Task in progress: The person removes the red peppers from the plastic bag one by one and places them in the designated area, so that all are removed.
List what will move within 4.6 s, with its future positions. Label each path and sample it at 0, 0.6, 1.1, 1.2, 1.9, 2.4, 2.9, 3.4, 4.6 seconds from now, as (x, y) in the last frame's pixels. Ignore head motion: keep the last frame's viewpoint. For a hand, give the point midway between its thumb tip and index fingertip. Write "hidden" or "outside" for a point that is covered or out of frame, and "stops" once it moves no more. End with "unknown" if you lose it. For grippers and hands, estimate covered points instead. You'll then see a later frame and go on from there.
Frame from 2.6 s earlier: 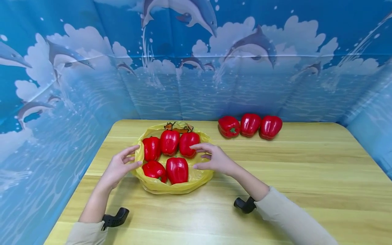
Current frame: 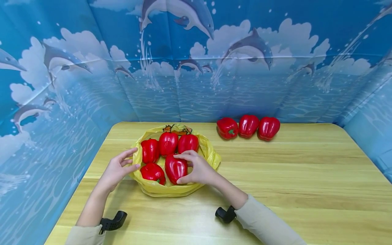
red bell pepper: (176, 169) (182, 164) (189, 156) (190, 155) (213, 144) (233, 141) (239, 148) (236, 151) (234, 147)
right hand: (181, 169) (186, 164) (193, 156) (195, 155) (219, 144) (239, 142) (244, 147) (242, 149) (240, 146)

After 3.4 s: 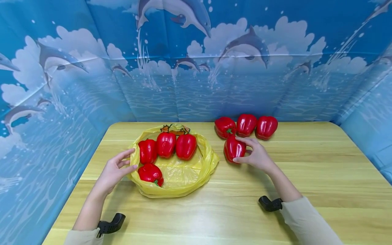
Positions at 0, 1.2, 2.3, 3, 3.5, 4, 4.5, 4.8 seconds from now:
right hand: (240, 148) (238, 145) (242, 141) (233, 134) (217, 135) (199, 138) (194, 138) (192, 141)

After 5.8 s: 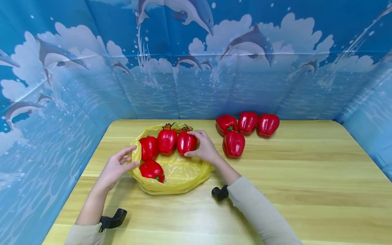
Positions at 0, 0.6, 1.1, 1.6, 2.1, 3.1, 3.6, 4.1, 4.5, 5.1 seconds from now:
red bell pepper: (186, 143) (186, 145) (186, 144) (188, 144) (192, 143) (211, 145) (224, 144) (243, 143) (255, 147) (261, 152)
right hand: (192, 143) (191, 144) (191, 144) (194, 144) (199, 144) (219, 145) (234, 144) (253, 144) (265, 148) (270, 151)

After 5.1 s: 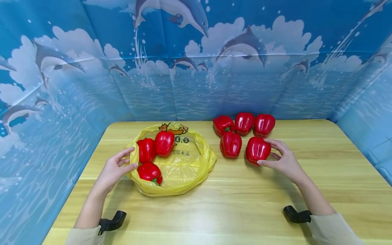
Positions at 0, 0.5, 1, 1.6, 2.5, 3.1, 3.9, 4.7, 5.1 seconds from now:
red bell pepper: (258, 150) (257, 150) (254, 146) stops
right hand: (267, 150) (265, 149) (261, 144) (259, 143) (260, 140) (245, 133) (179, 157) (159, 167) (157, 172)

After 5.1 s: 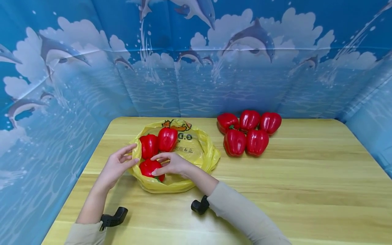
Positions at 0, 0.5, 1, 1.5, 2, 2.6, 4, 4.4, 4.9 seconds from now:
red bell pepper: (152, 169) (152, 170) (151, 170) (153, 171) (157, 171) (162, 169) (185, 155) (193, 152) (204, 146)
right hand: (158, 166) (157, 165) (157, 166) (159, 166) (164, 164) (170, 161) (194, 148) (203, 145) (216, 139)

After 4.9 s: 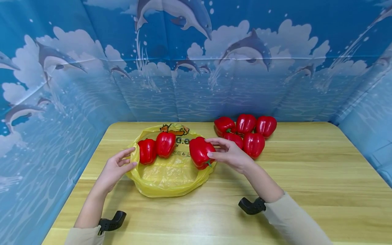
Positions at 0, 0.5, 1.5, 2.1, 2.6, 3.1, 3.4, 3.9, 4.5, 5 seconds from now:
red bell pepper: (202, 152) (216, 149) (245, 144) (267, 143) (281, 146) (281, 152) (281, 153) (278, 150) stops
right hand: (213, 147) (228, 144) (259, 138) (282, 140) (296, 144) (296, 150) (296, 151) (292, 147) (291, 144) (292, 143)

